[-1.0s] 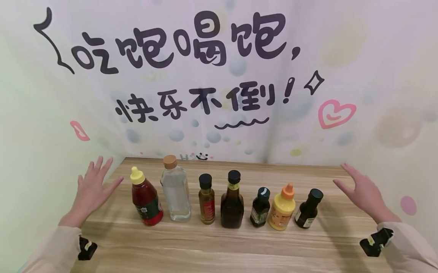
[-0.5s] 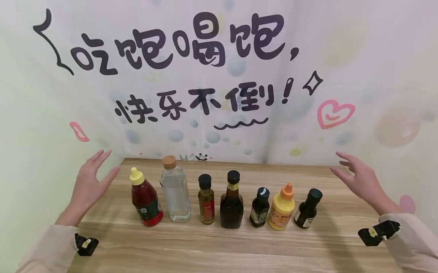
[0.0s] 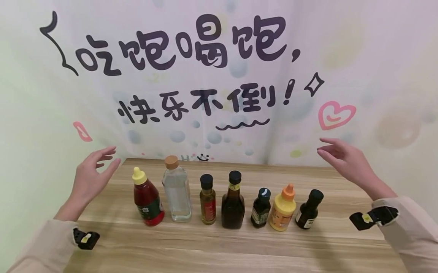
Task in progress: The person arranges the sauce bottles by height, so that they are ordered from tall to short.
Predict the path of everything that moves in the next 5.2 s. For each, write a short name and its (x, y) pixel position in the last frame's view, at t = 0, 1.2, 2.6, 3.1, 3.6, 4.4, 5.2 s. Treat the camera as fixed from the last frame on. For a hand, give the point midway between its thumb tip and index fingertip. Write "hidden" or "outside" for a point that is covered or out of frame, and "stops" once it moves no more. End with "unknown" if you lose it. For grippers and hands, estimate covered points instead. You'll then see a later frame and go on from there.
left hand: (117, 153) (143, 152) (149, 177) stops
right hand: (317, 147) (221, 141) (165, 161) (166, 164) (166, 164) (165, 163) (167, 158)

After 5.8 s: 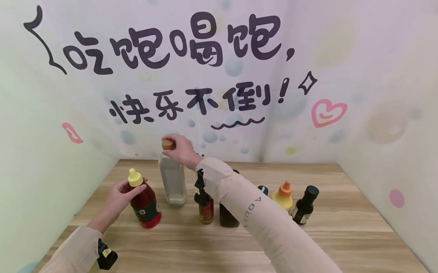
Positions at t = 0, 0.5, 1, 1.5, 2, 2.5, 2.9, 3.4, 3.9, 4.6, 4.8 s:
clear bottle with brown cap: (173, 176) (166, 169) (162, 169) stops
right hand: (162, 145) (155, 140) (151, 141) (149, 142) (148, 142) (149, 136) (157, 119) (172, 118) (209, 141) (224, 173) (225, 176)

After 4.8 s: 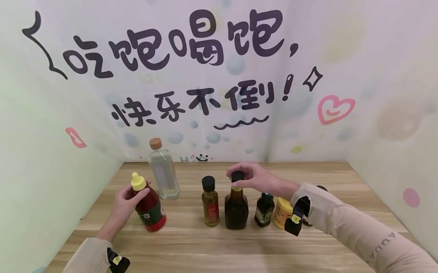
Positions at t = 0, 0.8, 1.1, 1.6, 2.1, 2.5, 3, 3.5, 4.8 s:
red squeeze bottle with yellow cap: (149, 206) (148, 206) (149, 206) (148, 206) (147, 206) (148, 207) (155, 207) (168, 203) (189, 181)
left hand: (145, 186) (146, 186) (145, 187) (147, 185) (148, 185) (149, 186) (156, 186) (173, 183) (190, 162)

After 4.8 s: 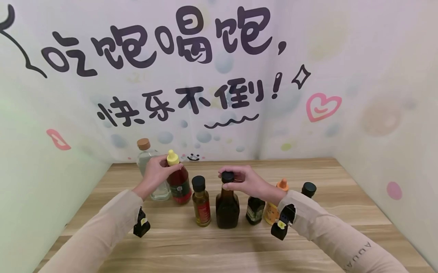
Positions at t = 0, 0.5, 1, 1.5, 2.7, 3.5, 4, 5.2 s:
left hand: (180, 162) (181, 160) (182, 158) (180, 156) (177, 154) (168, 150) (188, 160) (204, 184)

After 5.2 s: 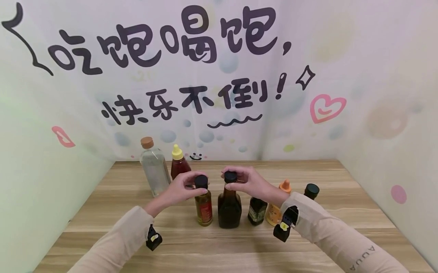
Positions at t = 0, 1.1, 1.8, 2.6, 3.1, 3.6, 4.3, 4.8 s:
tall dark brown glass bottle with black cap: (230, 204) (228, 204) (229, 204) (227, 193) (220, 180) (211, 176) (203, 172) (206, 171)
right hand: (222, 179) (224, 180) (224, 180) (222, 168) (214, 156) (204, 153) (196, 151) (199, 150)

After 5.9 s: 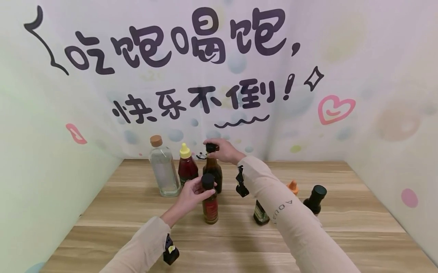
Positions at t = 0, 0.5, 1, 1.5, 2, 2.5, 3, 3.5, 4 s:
right hand: (205, 149) (211, 142) (231, 123) (256, 127) (274, 142) (288, 167) (286, 186) stops

